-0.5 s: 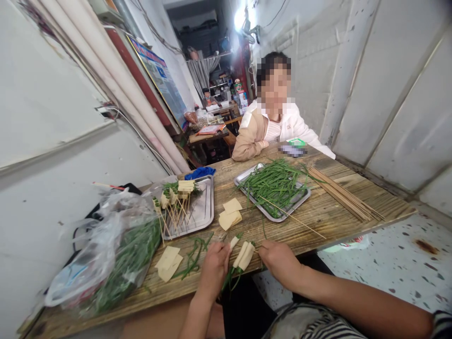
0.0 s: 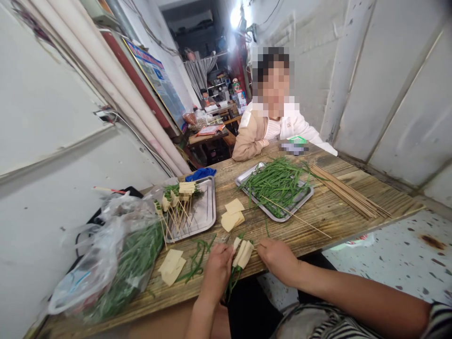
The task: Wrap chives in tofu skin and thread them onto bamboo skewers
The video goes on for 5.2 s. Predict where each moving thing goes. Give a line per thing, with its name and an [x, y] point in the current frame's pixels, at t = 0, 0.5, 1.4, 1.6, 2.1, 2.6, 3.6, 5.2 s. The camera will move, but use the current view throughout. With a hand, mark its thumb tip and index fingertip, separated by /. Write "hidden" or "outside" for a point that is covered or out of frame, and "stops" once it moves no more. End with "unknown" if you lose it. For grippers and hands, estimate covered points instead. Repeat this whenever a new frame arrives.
bamboo skewer with tofu rolls: [245, 253] [239, 248] [244, 244] [244, 244] [257, 221] [260, 224] stops
tofu skin roll with chives: [236, 245] [233, 246] [238, 239] [239, 239] [253, 217] stops
tofu skin sheet: [234, 206] [234, 206] [234, 206] [234, 206] [234, 206] [232, 206] [229, 190] hidden
loose chive scraps: [197, 260] [197, 260] [197, 260] [197, 260] [197, 260] [197, 260] [183, 263] [184, 264]
left hand: [234, 250]/[237, 257] [237, 255]/[228, 242] [240, 256]/[239, 240] [239, 256]/[239, 240] [254, 231]/[254, 216] [234, 253]/[232, 237] [213, 259]/[211, 244] unknown
right hand: [261, 251]/[260, 256] [256, 248]/[255, 251] [263, 252]/[261, 256] [260, 250]/[258, 253] [274, 232]/[271, 235] [241, 207]/[241, 209] [230, 195]/[232, 201] [279, 172]/[277, 173]

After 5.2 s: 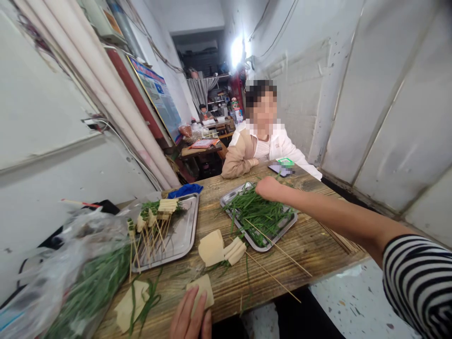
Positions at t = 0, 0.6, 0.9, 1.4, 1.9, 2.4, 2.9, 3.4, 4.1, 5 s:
small bunch of chives: hidden hidden [252, 221] [249, 225] [233, 223] [212, 270] [204, 263] [201, 263] [194, 270] [172, 310]
right hand: [263, 195]/[262, 196] [260, 206]/[261, 209] [263, 218]/[263, 221] [255, 227]/[256, 230] [230, 223]/[235, 227] [217, 246]/[223, 246] [214, 242]/[212, 250] [209, 259]/[214, 263] [209, 288]/[199, 279] [187, 286]/[184, 289]

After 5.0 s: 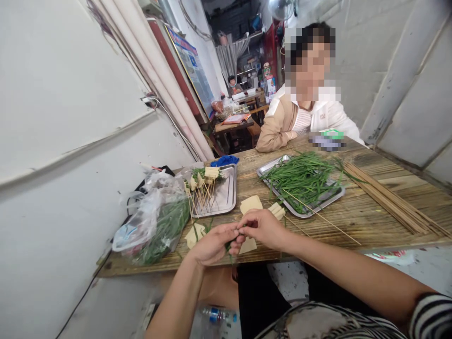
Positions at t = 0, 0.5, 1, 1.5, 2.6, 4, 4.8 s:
tofu skin sheet: [247, 245] [247, 245] [241, 238] [244, 237] [242, 235] [243, 237] [240, 238]
small bunch of chives: [231, 242] [242, 239] [243, 238] [245, 239] [243, 240] hidden hidden
left hand: [242, 231]/[244, 233] [238, 245]/[244, 235] [239, 246]/[246, 242] [239, 249]/[247, 243] [239, 248]/[247, 238] [244, 244]/[247, 244] [241, 250]/[243, 243]
right hand: [240, 230]/[237, 231] [247, 237]/[244, 237] [247, 239]/[245, 243] [246, 242]/[251, 247] [249, 239]/[249, 245] [249, 248]/[248, 246] [248, 247]/[252, 250]

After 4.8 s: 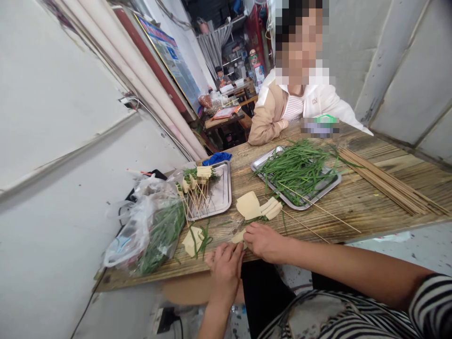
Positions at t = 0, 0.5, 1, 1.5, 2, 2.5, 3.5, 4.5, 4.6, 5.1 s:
left hand: [241, 251]/[243, 242] [243, 245]/[245, 246] [243, 250]/[246, 243] [242, 247]/[248, 246] [242, 250]/[246, 245] [241, 244]/[246, 247] [241, 244]/[242, 240] [240, 243]/[243, 240] [240, 245]/[242, 241] [240, 241]/[243, 244]
right hand: [248, 247]/[252, 249] [247, 246]/[253, 248] [247, 248]/[253, 248] [247, 245]/[252, 245] [246, 249]/[251, 247] [245, 242]/[252, 243] [245, 242]/[248, 241] stops

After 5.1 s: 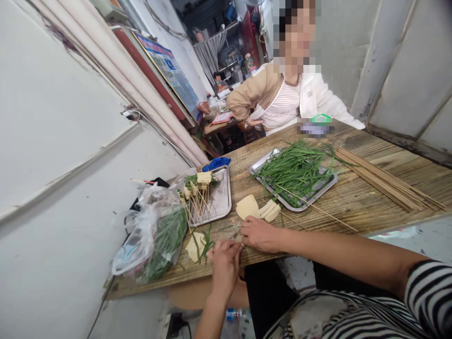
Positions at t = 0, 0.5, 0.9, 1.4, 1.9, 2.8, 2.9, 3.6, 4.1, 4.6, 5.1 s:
bamboo skewer with tofu rolls: [270, 211] [270, 211] [270, 211] [271, 212] [274, 219] [258, 247] [257, 248] [256, 247] stops
tofu skin roll with chives: [266, 207] [266, 207] [266, 207] [266, 207] [265, 212] [251, 243] [251, 244] [250, 242] [250, 243] [251, 243] [248, 241]
tofu skin sheet: [238, 242] [237, 239] [238, 237] [242, 235] stops
left hand: [240, 245]/[243, 248] [237, 244]/[243, 243] [237, 246]/[241, 237] stops
right hand: [245, 244]/[248, 242] [242, 239]/[246, 239] [243, 240]/[248, 240] [293, 221]/[291, 222] [308, 236]/[293, 230] [284, 252]/[280, 258] [284, 253]/[280, 258] [283, 251]/[279, 256] [284, 252]/[280, 257] [285, 254]/[277, 256] [280, 250]/[275, 254]

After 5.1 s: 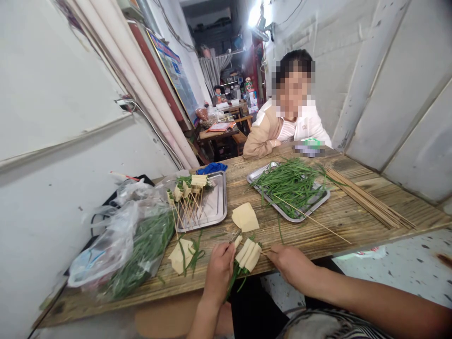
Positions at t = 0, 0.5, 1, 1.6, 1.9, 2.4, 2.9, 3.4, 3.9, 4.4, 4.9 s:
bamboo skewer with tofu rolls: [250, 255] [246, 249] [246, 247] [246, 243] stops
tofu skin roll with chives: [243, 250] [240, 247] [240, 245] [242, 240] stops
bamboo skewer: [311, 219] [311, 219] [311, 219] [305, 212] [302, 210] [280, 263] [281, 264] [278, 260] [274, 258] [269, 255] [265, 254]
left hand: [234, 251]/[241, 246] [235, 250]/[241, 248] [233, 256]/[235, 251] [246, 259]/[240, 249] stops
right hand: [278, 260]/[272, 265] [267, 248]/[265, 253] [265, 246]/[265, 248] [297, 222]/[297, 223] [326, 222]/[314, 217] [316, 280]/[291, 267] [322, 282]/[296, 269] [319, 278]/[292, 263] [309, 274]/[283, 260] [298, 265]/[277, 258] [286, 260]/[268, 257]

